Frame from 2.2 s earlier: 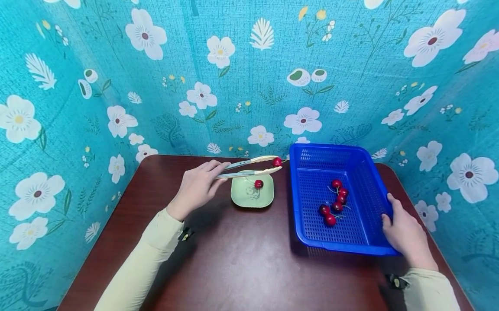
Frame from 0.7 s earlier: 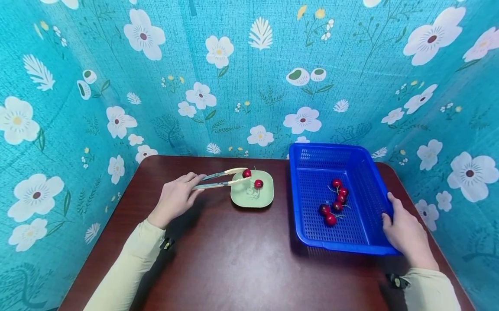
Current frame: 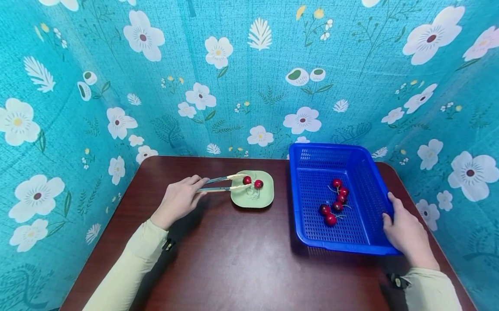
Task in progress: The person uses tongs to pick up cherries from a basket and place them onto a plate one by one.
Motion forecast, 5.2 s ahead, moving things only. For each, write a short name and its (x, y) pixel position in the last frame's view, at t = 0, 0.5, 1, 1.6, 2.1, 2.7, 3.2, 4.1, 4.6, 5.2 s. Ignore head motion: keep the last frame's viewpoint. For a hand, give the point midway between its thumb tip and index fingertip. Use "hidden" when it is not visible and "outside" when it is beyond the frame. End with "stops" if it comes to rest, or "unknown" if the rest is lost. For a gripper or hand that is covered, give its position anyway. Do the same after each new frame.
tongs with cream tips: (221, 184) (221, 185) (221, 185) (225, 175) (233, 167) (252, 167) (282, 171) (308, 174) (313, 175) (315, 178)
left hand: (211, 187) (213, 187) (213, 187) (217, 178) (224, 173) (243, 171) (272, 174) (303, 172) (308, 172) (310, 175)

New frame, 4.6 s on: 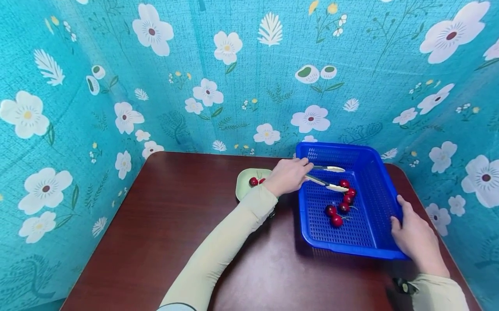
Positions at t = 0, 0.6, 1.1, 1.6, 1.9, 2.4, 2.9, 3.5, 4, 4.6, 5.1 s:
red cherry: (345, 184) (345, 184) (345, 184) (346, 183) (346, 184) (349, 187) (349, 189) (352, 184) (350, 179) (352, 175) (352, 175)

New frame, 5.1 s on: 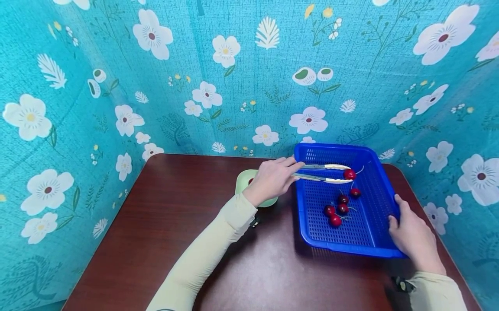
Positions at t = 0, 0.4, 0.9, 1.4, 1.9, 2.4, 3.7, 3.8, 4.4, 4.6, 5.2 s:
tongs with cream tips: (318, 173) (313, 174) (297, 171) (283, 170) (267, 169) (251, 169) (240, 184) (239, 185) (239, 190) stops
red cherry: (349, 175) (347, 176) (330, 171) (318, 168) (301, 165) (285, 163) (268, 180) (268, 181) (267, 186) stops
left hand: (307, 171) (301, 172) (284, 170) (269, 170) (253, 171) (238, 172) (228, 186) (228, 187) (228, 191) stops

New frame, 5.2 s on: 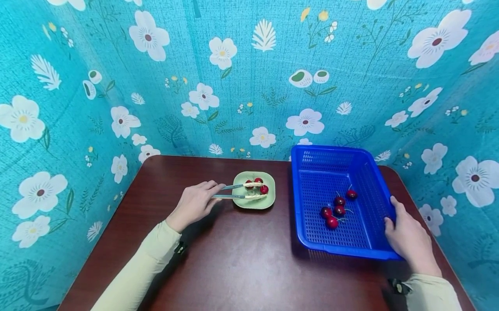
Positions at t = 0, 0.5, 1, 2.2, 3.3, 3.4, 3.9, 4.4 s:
tongs with cream tips: (237, 192) (238, 190) (232, 185) (244, 172) (286, 187) (290, 189) (302, 191) (310, 191)
left hand: (227, 193) (228, 192) (228, 187) (234, 178) (277, 188) (281, 189) (295, 190) (302, 188)

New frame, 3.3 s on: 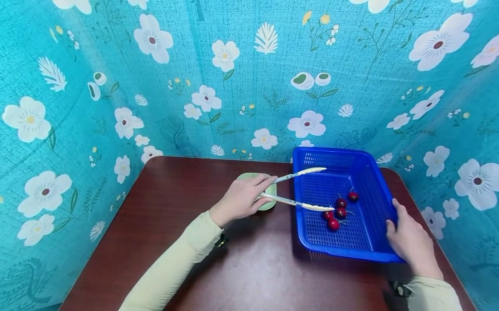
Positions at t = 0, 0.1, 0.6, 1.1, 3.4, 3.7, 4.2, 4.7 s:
tongs with cream tips: (287, 188) (291, 190) (304, 192) (311, 192) (323, 196) (322, 199) stops
left hand: (279, 189) (283, 190) (296, 191) (303, 189) (314, 197) (316, 199) stops

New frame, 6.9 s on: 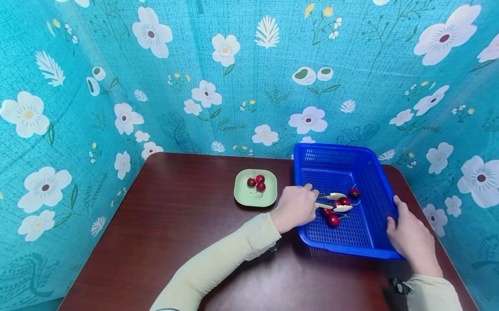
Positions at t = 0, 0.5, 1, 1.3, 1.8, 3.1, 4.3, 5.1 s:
tongs with cream tips: (326, 202) (327, 201) (328, 201) (330, 199) (326, 195) (294, 177) (249, 173) (232, 187)
dark red cherry: (345, 201) (348, 202) (348, 202) (351, 200) (353, 194) (325, 173) (280, 164) (261, 178)
left hand: (321, 202) (321, 202) (322, 202) (322, 200) (319, 196) (282, 180) (236, 179) (221, 192)

